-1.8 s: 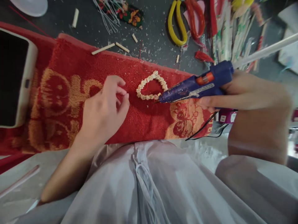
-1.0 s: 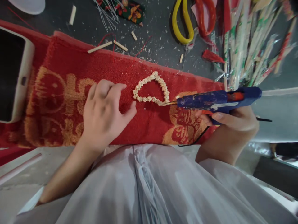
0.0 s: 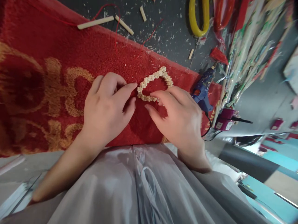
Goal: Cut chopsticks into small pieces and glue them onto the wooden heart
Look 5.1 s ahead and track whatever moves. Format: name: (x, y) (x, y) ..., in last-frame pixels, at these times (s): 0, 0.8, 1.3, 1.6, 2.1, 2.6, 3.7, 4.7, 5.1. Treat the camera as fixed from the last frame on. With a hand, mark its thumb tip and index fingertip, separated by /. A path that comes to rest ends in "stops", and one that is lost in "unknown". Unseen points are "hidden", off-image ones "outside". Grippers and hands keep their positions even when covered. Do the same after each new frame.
left hand: (131, 98)/(137, 88) (135, 94)/(141, 92) (134, 94)/(140, 93) (134, 94)/(139, 90) (135, 94)/(140, 92) (136, 95)/(139, 92) (136, 98)/(143, 90) (140, 101)/(143, 90) (141, 103)/(144, 91)
right hand: (149, 104)/(149, 101) (146, 100)/(141, 99) (145, 98)/(142, 100) (146, 100)/(143, 99) (146, 98)/(143, 100) (146, 96)/(143, 100) (148, 99)/(142, 99) (149, 99)/(144, 101) (158, 104)/(153, 103)

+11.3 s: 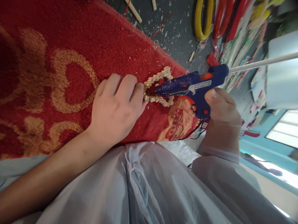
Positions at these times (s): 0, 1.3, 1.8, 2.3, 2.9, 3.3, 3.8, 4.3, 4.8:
blue hot glue gun: (198, 86) hidden (227, 101) (218, 101) (200, 98) stops
left hand: (144, 99)/(145, 90) (143, 100)/(145, 91) (141, 100)/(146, 89) (142, 103)/(150, 88) (148, 104)/(150, 84) (146, 102)/(151, 85) (146, 103)/(148, 88) (142, 99)/(145, 93) (141, 97)/(140, 95)

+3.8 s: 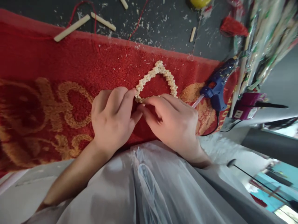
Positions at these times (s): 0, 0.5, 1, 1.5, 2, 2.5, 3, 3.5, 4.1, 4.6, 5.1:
left hand: (141, 108)/(140, 93) (136, 105)/(139, 97) (136, 103)/(137, 100) (136, 104)/(137, 100) (132, 103)/(134, 94) (133, 103)/(138, 98) (119, 106)/(128, 102) (111, 95)/(96, 88) (130, 90)/(132, 84) (147, 81)/(140, 88) (148, 80)/(140, 87)
right hand: (146, 105)/(146, 109) (144, 103)/(141, 107) (144, 104)/(142, 106) (143, 105)/(139, 105) (145, 104)/(139, 104) (145, 103)/(139, 104) (193, 109)/(201, 132) (198, 118)/(206, 139) (203, 109)/(198, 112) (205, 112)/(196, 114) (205, 112)/(196, 113)

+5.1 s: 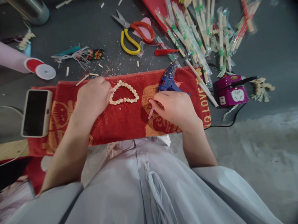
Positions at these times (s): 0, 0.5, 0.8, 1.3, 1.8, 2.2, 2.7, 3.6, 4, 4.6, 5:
left hand: (113, 91)/(109, 95) (109, 91)/(110, 93) (111, 92)/(110, 94) (111, 92)/(109, 93) (108, 91)/(108, 91) (109, 92)/(109, 92) (101, 86)/(102, 85) (92, 93)/(95, 89) (110, 106)/(113, 101) (117, 104)/(120, 104) (94, 108)/(94, 107)
right hand: (153, 100)/(157, 105) (151, 100)/(155, 104) (148, 99)/(153, 103) (119, 83)/(128, 89) (113, 90)/(114, 89) (114, 91)/(115, 91) (116, 89)/(116, 92) (136, 85)/(137, 89) (137, 99)/(135, 101) (143, 105)/(142, 107) (134, 109)/(134, 109)

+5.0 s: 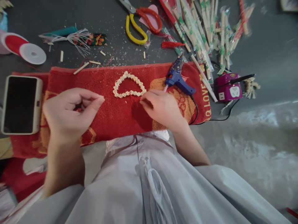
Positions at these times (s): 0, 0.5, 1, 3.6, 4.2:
left hand: (102, 98)/(101, 97) (108, 123)/(105, 125) (135, 118)/(140, 114) (91, 92)/(96, 95) (96, 75)/(98, 80)
right hand: (143, 102)/(140, 102) (128, 104)/(130, 108) (140, 114)/(140, 120) unknown

